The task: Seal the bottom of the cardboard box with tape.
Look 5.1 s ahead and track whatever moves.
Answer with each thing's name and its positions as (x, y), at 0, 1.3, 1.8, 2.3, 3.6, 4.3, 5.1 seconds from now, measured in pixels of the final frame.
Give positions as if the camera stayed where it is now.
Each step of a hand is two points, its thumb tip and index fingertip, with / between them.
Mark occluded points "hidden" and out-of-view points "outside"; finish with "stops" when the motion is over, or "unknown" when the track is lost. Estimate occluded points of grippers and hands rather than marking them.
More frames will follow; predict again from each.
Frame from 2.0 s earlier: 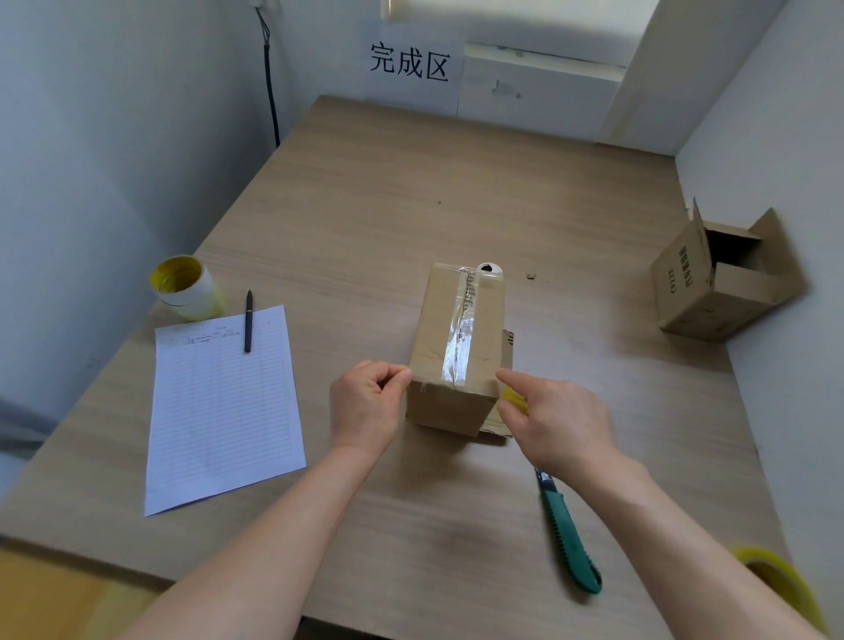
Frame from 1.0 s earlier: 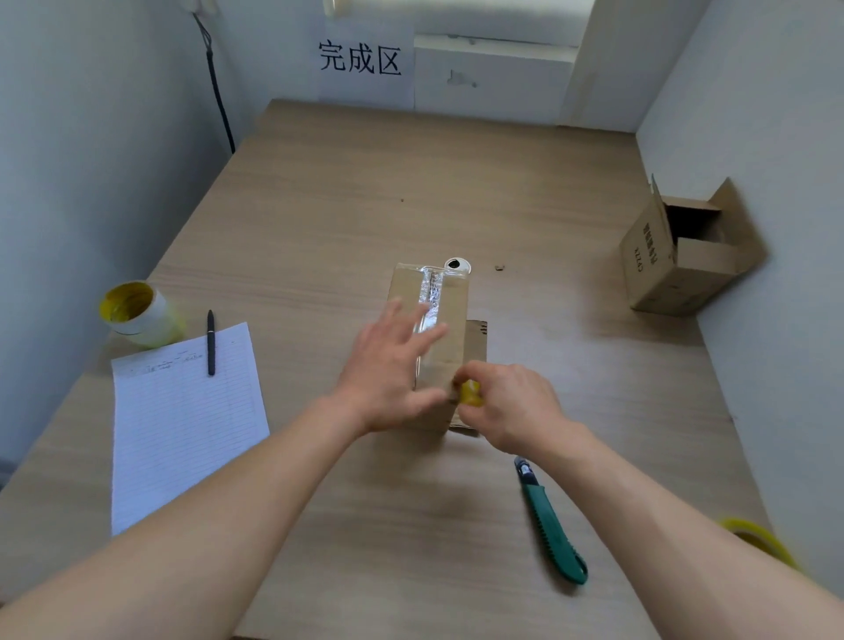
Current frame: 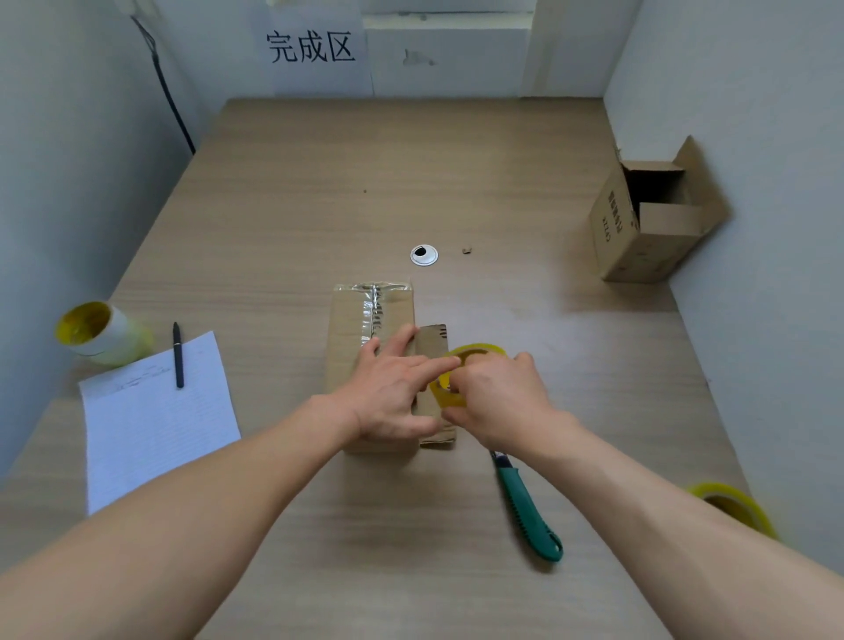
yellowish roll of clear tape: (468, 372) (484, 389) (485, 388) (484, 386) (446, 402) (460, 409) (545, 466)
green utility knife: (526, 505) (484, 494) (469, 476) (516, 489) (431, 475) stops
left hand: (446, 420)/(457, 356) (454, 411)/(460, 391) (456, 410)/(461, 390) (456, 408)/(461, 388) (434, 422)/(431, 377) stops
right hand: (439, 397)/(449, 383) (484, 511)/(471, 487) (467, 484)/(460, 456) (512, 498)/(520, 478) (448, 406)/(431, 381) (440, 417)/(453, 414) (518, 477)/(502, 455)

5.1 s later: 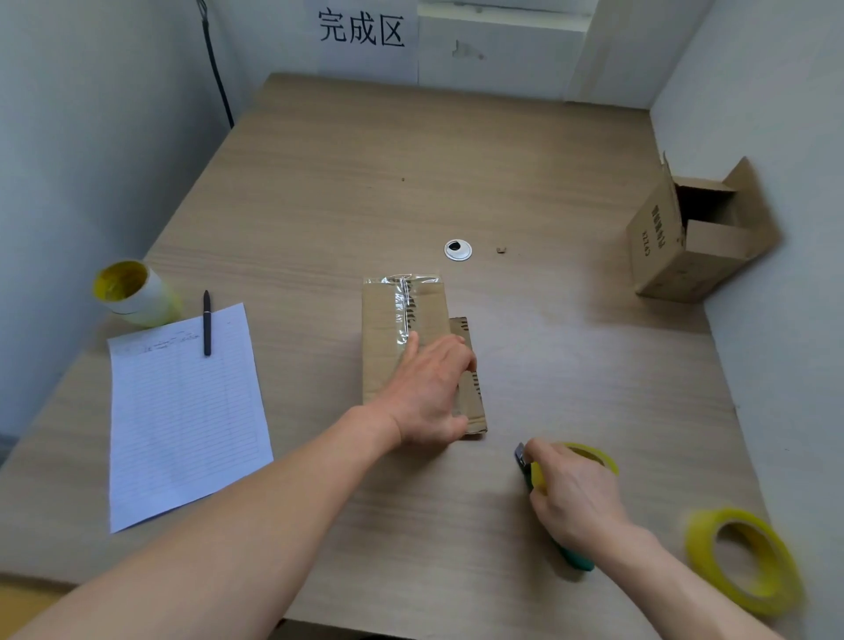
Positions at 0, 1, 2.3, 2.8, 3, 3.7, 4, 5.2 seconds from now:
brown cardboard box with printed flaps: (411, 356) (401, 355) (404, 385) (408, 392) (414, 394) (414, 389) stops
left hand: (463, 413)/(469, 367) (399, 376)/(367, 344) (407, 471)/(394, 386) (411, 474)/(394, 388) (409, 478)/(393, 393) (410, 338)/(384, 298) (408, 292)/(403, 315) (421, 410)/(398, 358)
right hand: (542, 481)/(528, 457) (424, 379)/(432, 342) (426, 423)/(427, 388) (365, 329)/(382, 285) (378, 315)/(395, 316) (454, 297)/(440, 311) (456, 301)/(454, 324) (457, 348)/(441, 345)

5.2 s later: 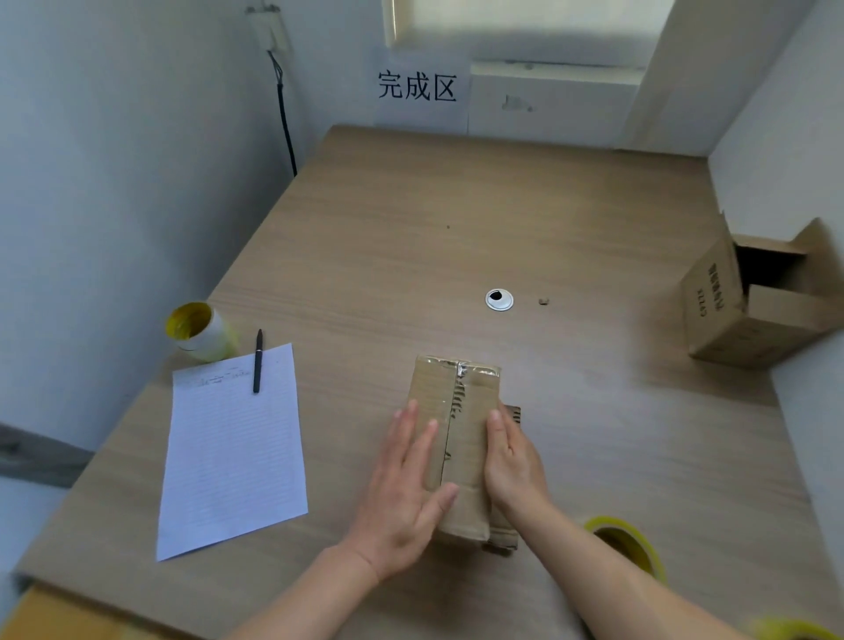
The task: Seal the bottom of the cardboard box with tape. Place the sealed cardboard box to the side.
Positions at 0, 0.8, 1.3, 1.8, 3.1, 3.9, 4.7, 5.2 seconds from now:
brown cardboard box with printed flaps: (456, 451) (507, 393) (509, 387) (551, 345) (696, 260) (713, 275) hidden hidden
left hand: (456, 475)/(436, 416) (426, 325)/(452, 356) (473, 407)/(456, 363) (502, 358)/(494, 330) (648, 269)/(642, 244) (540, 315)/(534, 290) outside unknown
right hand: (496, 408)/(480, 401) (596, 363)/(529, 369) (549, 406)/(540, 389) (614, 386)/(596, 391) (699, 303)/(699, 313) (625, 327)/(630, 309) outside unknown

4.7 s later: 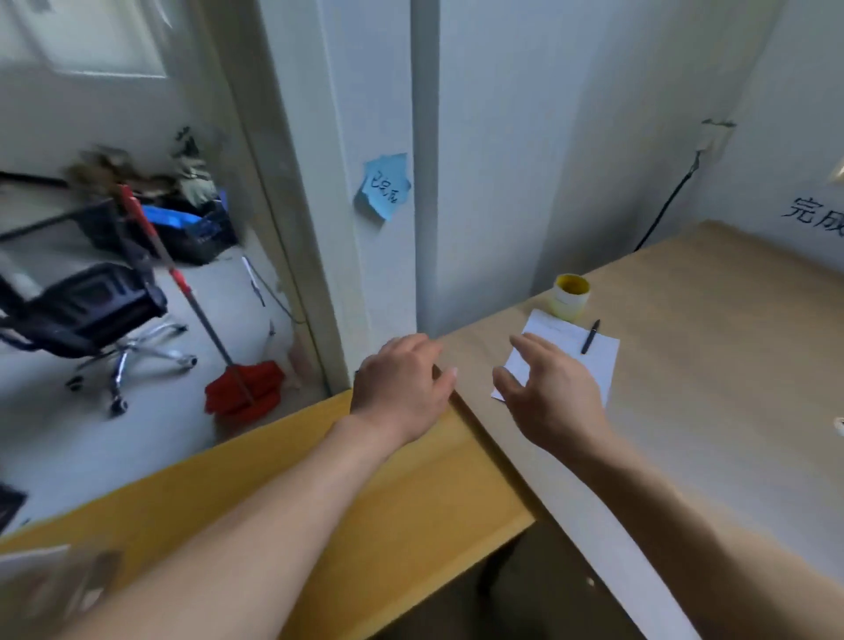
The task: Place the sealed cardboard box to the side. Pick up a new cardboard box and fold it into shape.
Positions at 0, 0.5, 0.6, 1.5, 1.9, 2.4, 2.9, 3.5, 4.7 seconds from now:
small cardboard box with white shipping label: hidden outside outside outside outside outside outside (53, 588) (715, 466)
left hand: (453, 363)/(438, 354) (155, 476)/(133, 449) (98, 537)/(70, 514) outside outside outside outside outside (676, 437)/(662, 425)
right hand: (499, 360)/(513, 331) (207, 454)/(216, 402) (161, 496)/(165, 440) outside outside outside/(89, 604) outside/(49, 639) (162, 539)/(158, 513) (769, 474)/(782, 492)

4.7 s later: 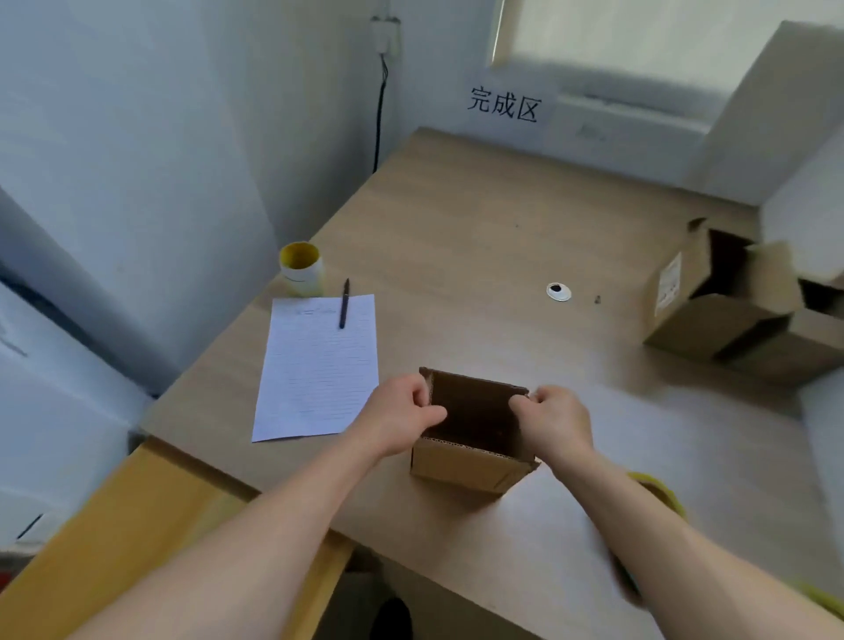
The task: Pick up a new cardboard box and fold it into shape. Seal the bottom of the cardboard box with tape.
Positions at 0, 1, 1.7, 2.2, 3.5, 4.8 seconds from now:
yellowish roll of clear tape: (653, 501) (653, 501) (653, 501) (653, 501) (652, 507) (572, 455)
small cardboard box with white shipping label: (472, 433) (482, 437) (478, 442) (502, 459) (502, 471) (502, 480)
left hand: (438, 411)/(419, 411) (472, 457)/(460, 433) (464, 443)/(447, 408) (474, 417)/(473, 416) (505, 472)/(499, 476) (497, 413)/(510, 393)
right hand: (519, 402)/(530, 418) (478, 417)/(513, 419) (534, 409)/(534, 414) (553, 436)/(554, 432) (652, 520)/(638, 492) (580, 460)/(575, 470)

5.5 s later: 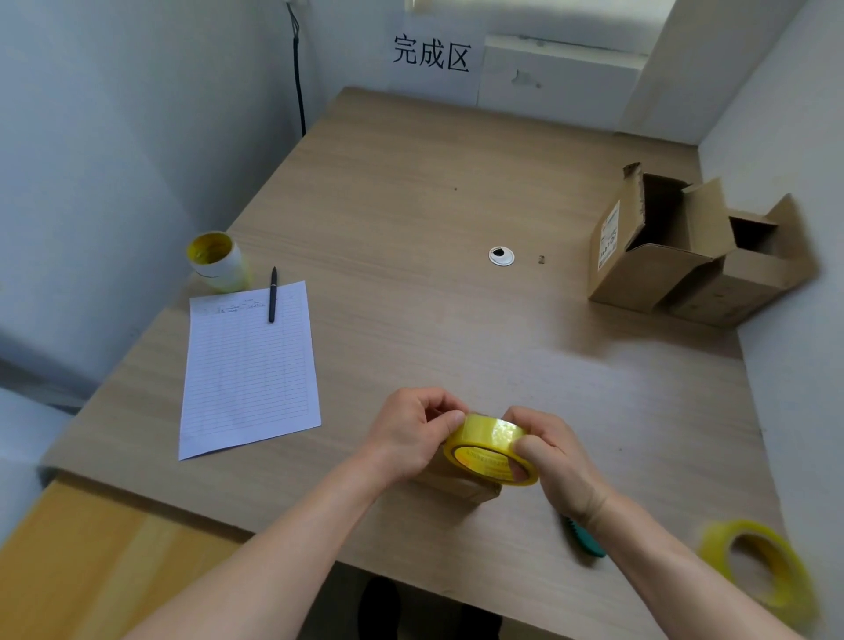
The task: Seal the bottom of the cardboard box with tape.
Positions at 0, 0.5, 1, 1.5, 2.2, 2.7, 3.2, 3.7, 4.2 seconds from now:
yellowish roll of clear tape: (492, 450) (476, 433) (473, 422) (447, 427) (444, 426) (524, 441) (539, 461) (498, 508) (470, 500)
small cardboard box with white shipping label: (455, 472) (455, 472) (455, 472) (455, 472) (441, 460) (451, 447) (454, 446) (456, 420) (457, 412)
left hand: (464, 415)/(467, 419) (416, 405)/(427, 415) (398, 396)/(407, 407) (378, 403)/(386, 414) (419, 400)/(434, 394) (412, 402)/(431, 392) (414, 404)/(431, 393) (443, 368)/(437, 339) (458, 376)/(459, 347)
right hand: (516, 447)/(507, 453) (481, 448)/(495, 430) (489, 434)/(497, 427) (478, 442)/(476, 414) (472, 443)/(467, 419) (531, 407)/(535, 429) (528, 434)/(540, 450) (494, 459)/(458, 428) (475, 454)/(459, 405)

